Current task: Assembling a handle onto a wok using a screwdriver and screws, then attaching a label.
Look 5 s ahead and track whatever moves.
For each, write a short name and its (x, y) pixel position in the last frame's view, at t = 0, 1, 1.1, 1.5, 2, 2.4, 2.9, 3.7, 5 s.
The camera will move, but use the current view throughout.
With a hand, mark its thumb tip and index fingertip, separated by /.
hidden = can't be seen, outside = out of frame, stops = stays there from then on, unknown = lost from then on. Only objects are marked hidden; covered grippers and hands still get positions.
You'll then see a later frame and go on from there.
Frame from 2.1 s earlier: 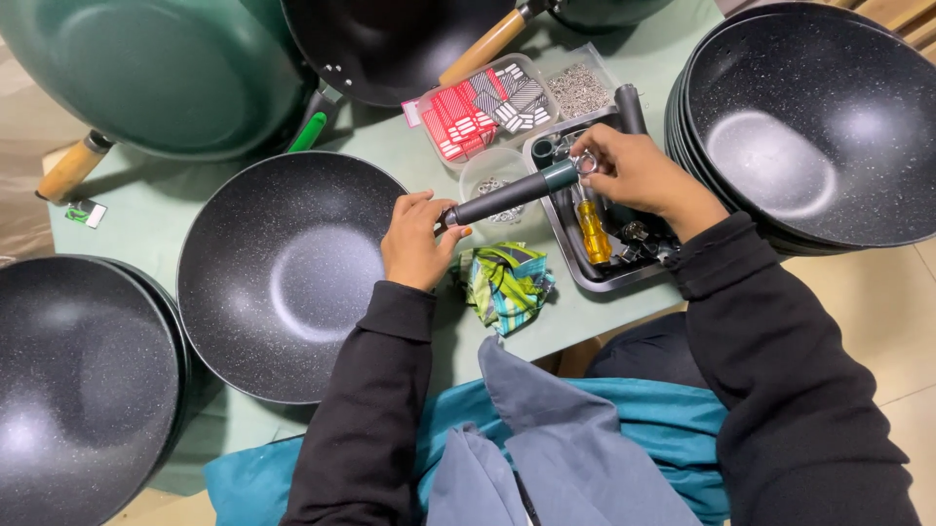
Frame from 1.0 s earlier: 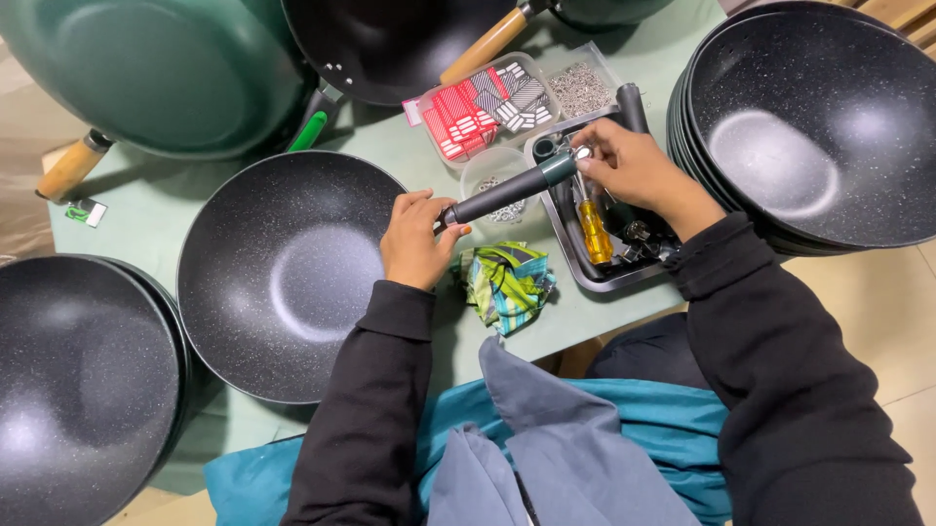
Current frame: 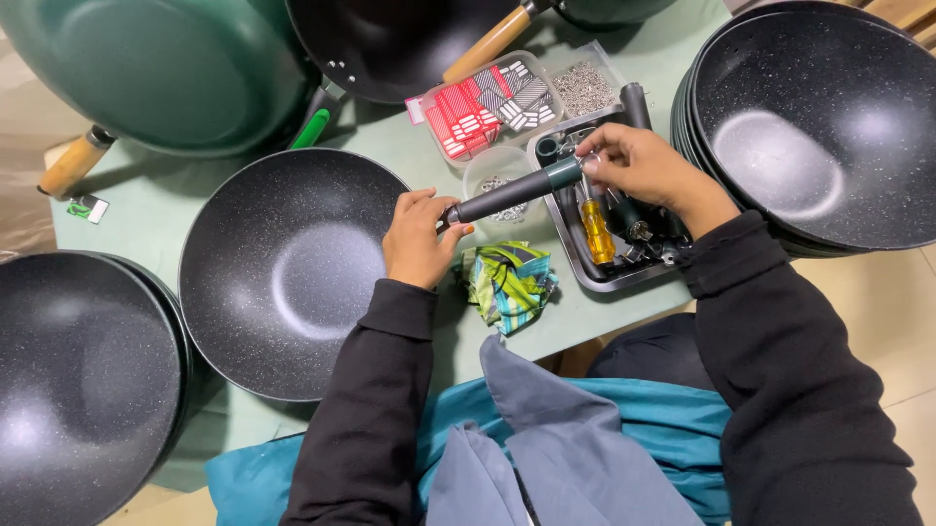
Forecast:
right hand: (589, 169)/(583, 155) (585, 155)/(590, 178) (584, 156)/(588, 179) (590, 180)/(580, 154) (594, 166)/(593, 187) (583, 162)/(589, 192) (585, 187)/(580, 161) (592, 170)/(593, 183) (590, 178)/(586, 156)

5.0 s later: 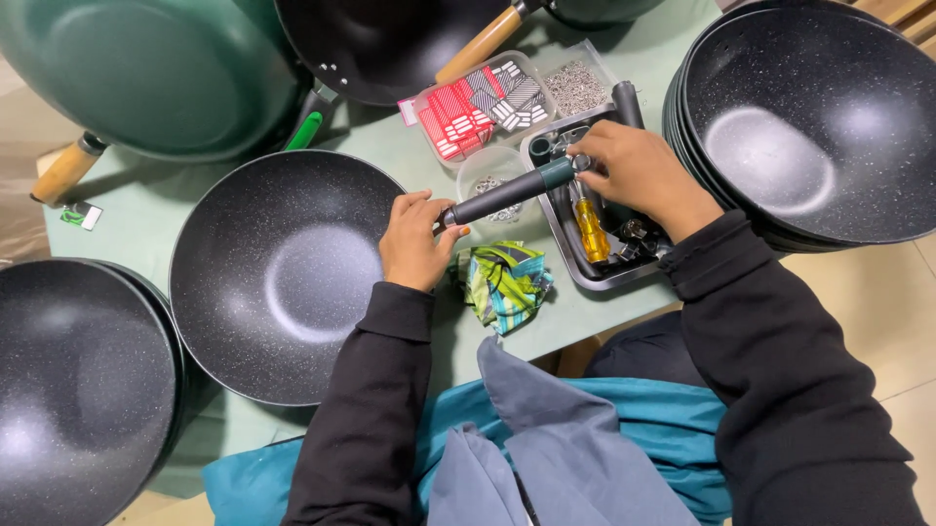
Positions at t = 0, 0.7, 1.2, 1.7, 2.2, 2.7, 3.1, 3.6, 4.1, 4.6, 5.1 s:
right hand: (584, 176)/(580, 154) (582, 166)/(586, 184) (576, 157)/(583, 184) (579, 170)/(573, 163) (576, 154)/(573, 157) (579, 162)/(576, 165) (576, 154)/(581, 180) (580, 175)/(578, 164) (579, 161)/(575, 141) (574, 171)/(569, 155) (579, 166)/(571, 156)

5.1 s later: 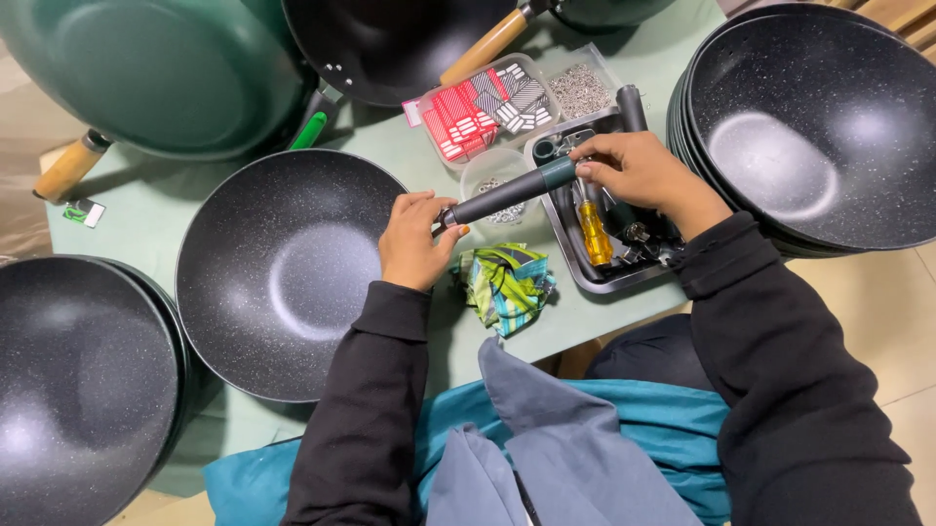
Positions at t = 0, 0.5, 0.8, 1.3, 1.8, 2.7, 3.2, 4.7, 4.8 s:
small silver ball chain: hidden hidden hidden hidden hidden hidden (561, 66) (548, 26) (549, 26)
left hand: (465, 230)/(451, 206) (464, 229)/(450, 205) (464, 229)/(451, 206) (463, 228)/(450, 205) (463, 228)/(448, 201) (501, 79)/(501, 68) (545, 60)/(545, 57) (550, 45)/(550, 33) (549, 50)/(551, 43)
right hand: (581, 167)/(574, 157) (583, 152)/(570, 153) (580, 151)/(570, 152) (577, 148)/(565, 146) (595, 134)/(592, 129) (580, 38)/(575, 32) (569, 67)/(566, 66) (559, 19)/(550, 14) (560, 13)/(552, 4)

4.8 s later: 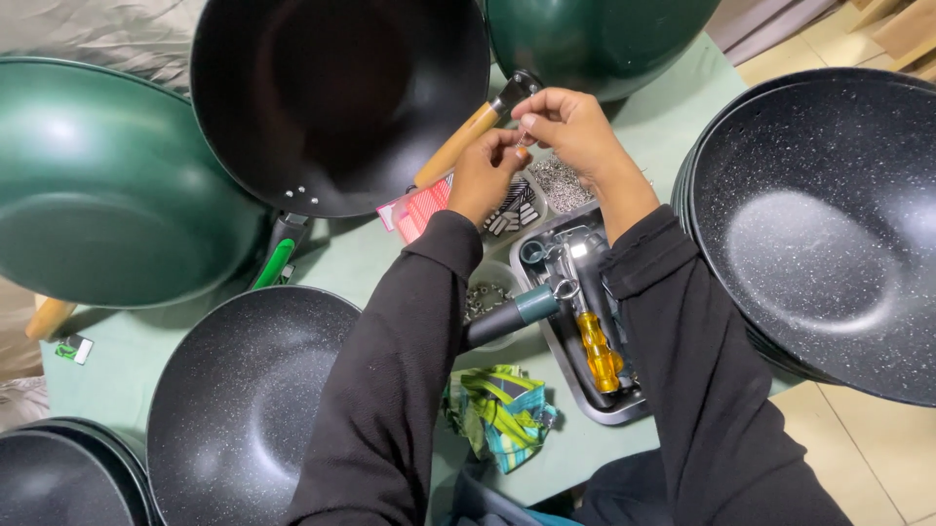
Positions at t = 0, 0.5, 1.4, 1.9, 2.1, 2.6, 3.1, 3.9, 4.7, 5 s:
black and white striped label tag: hidden hidden (508, 196) (448, 241) (428, 291) (393, 338) (367, 360) (394, 373) (387, 381) (386, 381)
small silver ball chain: (519, 133) (516, 154) (519, 160) (489, 191) (471, 223) (409, 290) (399, 329) (402, 364) (393, 374) (392, 375)
left hand: (523, 154)/(525, 144) (513, 196)/(499, 184) (511, 196)/(501, 191) (446, 236)/(448, 224) (426, 291)/(425, 275) (381, 338)/(384, 333) (359, 360)/(361, 358) (382, 371)/(385, 364) (374, 375)/(364, 342) (398, 380)/(387, 350)
right hand: (528, 124)/(518, 116) (527, 155)/(516, 149) (531, 157)/(519, 157) (507, 193)/(490, 183) (488, 219)/(469, 212) (417, 289)/(405, 276) (412, 327)/(399, 314) (402, 366)/(402, 356) (395, 373)/(396, 366) (398, 375)/(397, 369)

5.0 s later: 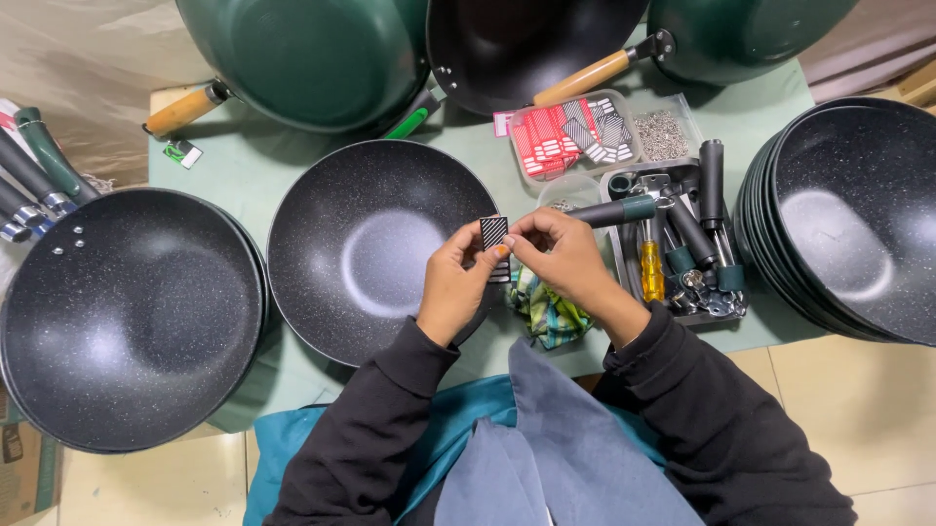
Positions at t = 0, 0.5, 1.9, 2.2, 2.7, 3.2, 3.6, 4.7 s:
black and white striped label tag: (496, 247) (480, 252) (493, 250) (497, 254) (503, 268) stops
small silver ball chain: (506, 241) (504, 242) (522, 225) (526, 221) (524, 224) (520, 229) (514, 235) (512, 237)
left hand: (507, 248)/(500, 223) (477, 256)/(488, 215) (490, 232)/(503, 248) (488, 243)/(496, 249) (505, 258)/(509, 250) stops
right hand: (513, 241)/(511, 237) (512, 236)/(506, 234) (535, 209)/(537, 190) (539, 204)/(541, 193) (535, 207)/(541, 197) (528, 212)/(532, 204) (524, 234)/(517, 227) (519, 239)/(513, 232)

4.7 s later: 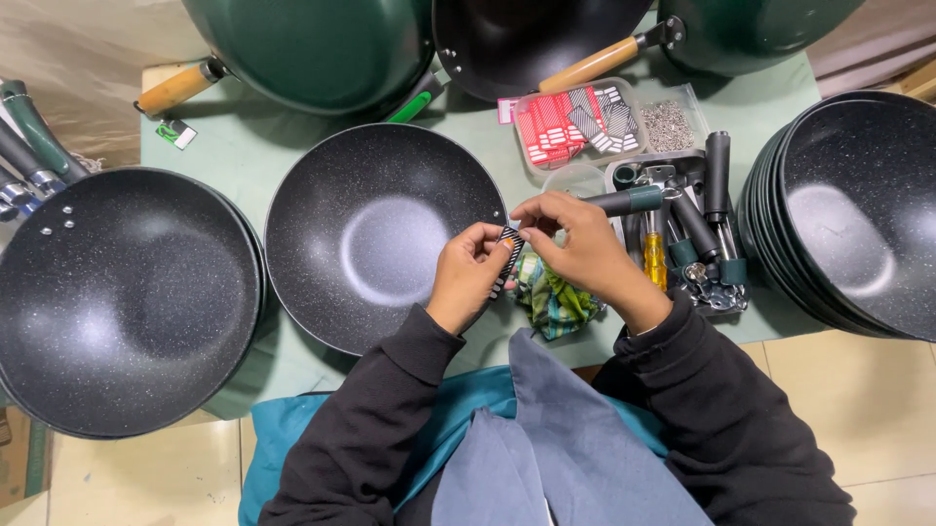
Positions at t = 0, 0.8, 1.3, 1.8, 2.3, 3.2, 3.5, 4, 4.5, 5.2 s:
right hand: (523, 231)/(517, 224) (523, 236)/(516, 226) (524, 237)/(518, 227) (522, 241)/(518, 230) (525, 239)/(520, 238) (523, 245)/(523, 231) (519, 245)/(522, 233) (528, 238)/(525, 238) (528, 236)/(523, 238) (524, 247)/(526, 250)

